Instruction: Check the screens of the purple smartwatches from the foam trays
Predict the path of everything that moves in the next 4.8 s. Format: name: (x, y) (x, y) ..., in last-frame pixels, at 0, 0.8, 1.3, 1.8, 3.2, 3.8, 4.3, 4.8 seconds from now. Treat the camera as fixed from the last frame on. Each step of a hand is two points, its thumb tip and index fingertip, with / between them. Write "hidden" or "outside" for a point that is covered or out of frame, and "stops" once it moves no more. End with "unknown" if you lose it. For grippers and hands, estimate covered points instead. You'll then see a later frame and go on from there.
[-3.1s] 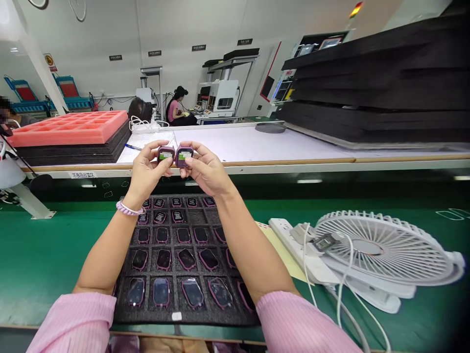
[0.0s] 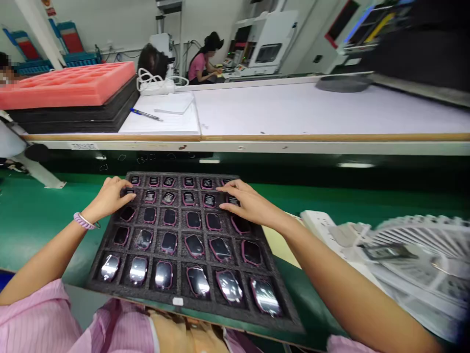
purple smartwatch: (127, 213) (137, 205) (166, 178) (167, 181) hidden hidden (166, 183) (158, 175)
purple smartwatch: (149, 215) (153, 216) (187, 186) (187, 184) (187, 187) (188, 186) (197, 186) (195, 192)
left hand: (135, 195)/(132, 190) (136, 216)/(134, 204) (173, 185)/(172, 171) (171, 189)/(174, 170) unknown
right hand: (219, 203)/(212, 190) (148, 218)/(154, 217) (187, 185)/(183, 174) (191, 188)/(183, 172) (193, 197)/(176, 175) (194, 198)/(177, 175) (205, 191)/(189, 174) (203, 200)/(192, 176)

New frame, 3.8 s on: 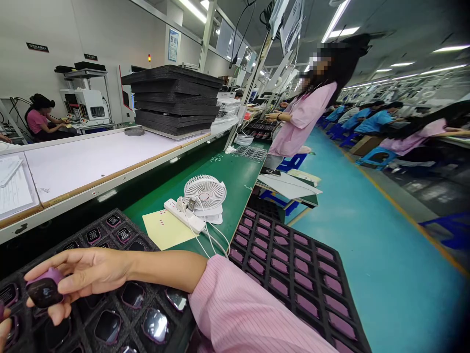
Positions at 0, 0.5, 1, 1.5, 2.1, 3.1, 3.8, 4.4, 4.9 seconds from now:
purple smartwatch: hidden (8, 309) outside hidden outside hidden hidden hidden hidden
purple smartwatch: (45, 289) (49, 285) (27, 319) hidden outside hidden hidden hidden hidden
right hand: (54, 302)/(22, 285) (58, 286)/(40, 271) (40, 320)/(27, 286) unknown

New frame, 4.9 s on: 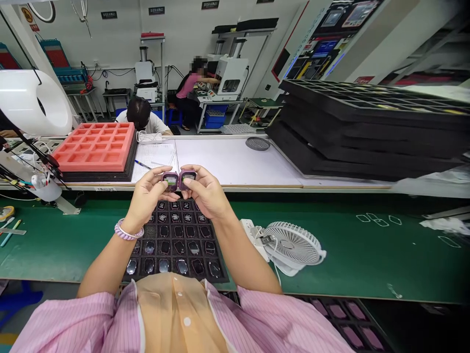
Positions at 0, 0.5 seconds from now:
right hand: (181, 178)/(182, 170) (178, 190)/(177, 174)

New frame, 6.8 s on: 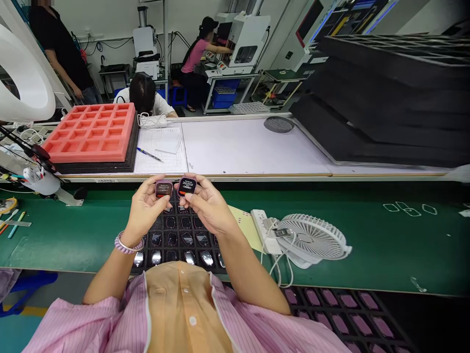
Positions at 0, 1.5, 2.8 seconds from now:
purple smartwatch: (164, 189) (169, 178) (165, 44)
purple smartwatch: (187, 186) (188, 177) (205, 38)
left hand: (172, 195)/(163, 175) (167, 182)/(169, 162) (187, 68)/outside
right hand: (182, 195)/(184, 177) (181, 184)/(183, 167) (195, 65)/(195, 7)

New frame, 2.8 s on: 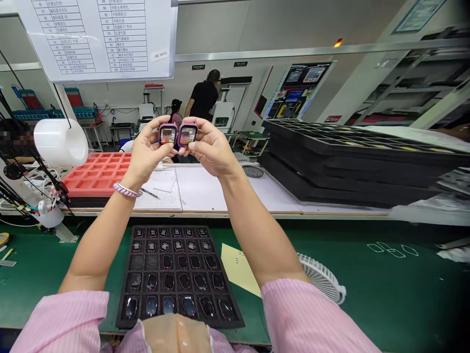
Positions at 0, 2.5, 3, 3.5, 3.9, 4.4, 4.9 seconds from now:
purple smartwatch: (167, 135) hidden (141, 232) (133, 250) stops
purple smartwatch: (187, 135) hidden (170, 257) (159, 267) (154, 263) hidden hidden
purple smartwatch: (167, 262) (167, 262) hidden hidden hidden (166, 272) (150, 255)
purple smartwatch: (182, 262) (182, 262) hidden hidden hidden (181, 265) (168, 256)

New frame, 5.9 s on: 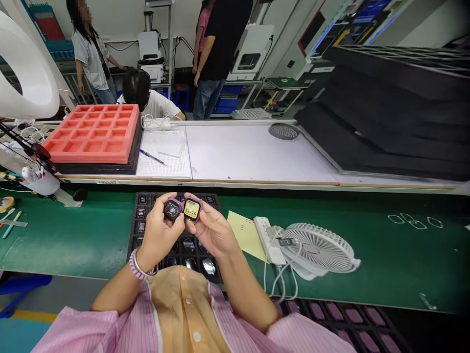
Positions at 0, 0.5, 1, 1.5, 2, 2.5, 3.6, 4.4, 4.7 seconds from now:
left hand: (181, 213)/(176, 195) (180, 211)/(175, 194) (180, 212)/(176, 195) (179, 213)/(175, 196) (181, 212)/(175, 195) (183, 212)/(177, 194) (172, 198)/(171, 190) (177, 206)/(175, 191) (180, 206)/(177, 192)
right hand: (197, 209)/(185, 195) (199, 213)/(185, 196) (200, 214)/(187, 197) (200, 213)/(185, 198) (201, 214)/(185, 197) (202, 212)/(186, 196) (198, 195)/(189, 188) (192, 203)/(190, 190) (191, 207)/(191, 190)

